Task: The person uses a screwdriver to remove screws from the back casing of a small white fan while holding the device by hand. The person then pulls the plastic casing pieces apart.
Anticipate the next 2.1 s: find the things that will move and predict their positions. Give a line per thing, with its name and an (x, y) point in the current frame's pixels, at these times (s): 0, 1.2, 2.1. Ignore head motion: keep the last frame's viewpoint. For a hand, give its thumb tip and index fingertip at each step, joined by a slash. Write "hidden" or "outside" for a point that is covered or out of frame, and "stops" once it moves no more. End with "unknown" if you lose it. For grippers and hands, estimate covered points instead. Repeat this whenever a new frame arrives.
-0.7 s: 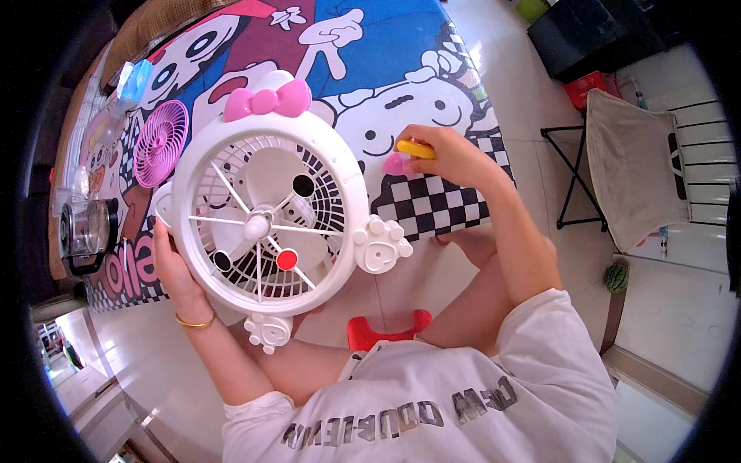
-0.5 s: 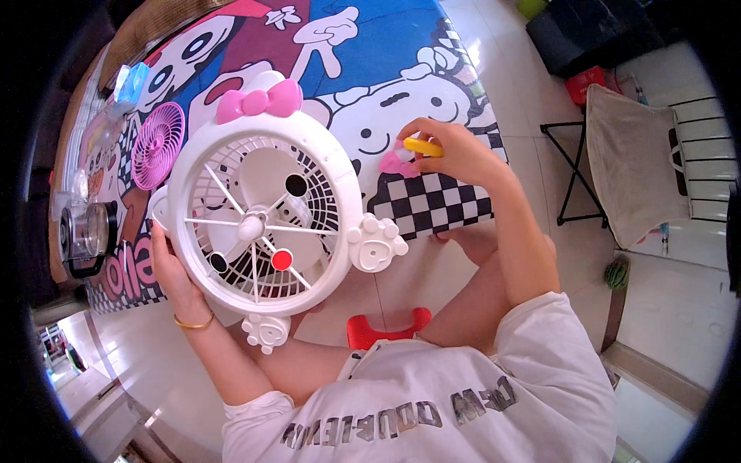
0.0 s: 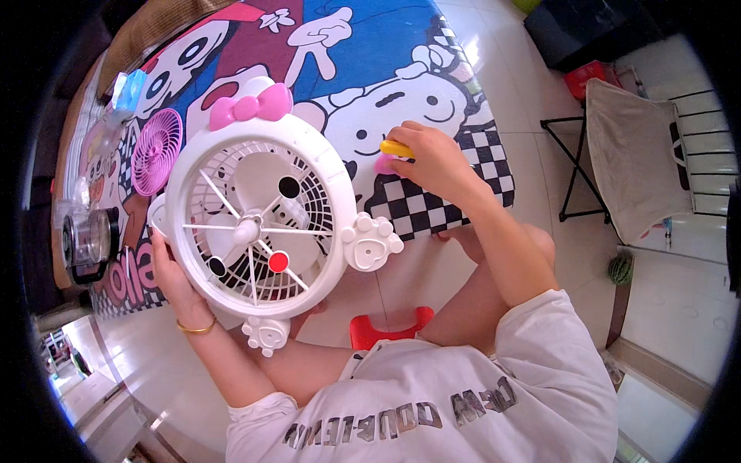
small white fan with pink bow: (259, 220) (275, 214) (262, 222)
yellow-handled screwdriver: (397, 149) (166, 169) (165, 168)
small pink plastic piece: (386, 166) (163, 197) (167, 209)
left hand: (152, 228)/(169, 211) (175, 208)/(196, 204) (172, 210)/(193, 203)
right hand: (393, 159)/(393, 142) (168, 205)/(170, 193) (164, 203)/(161, 189)

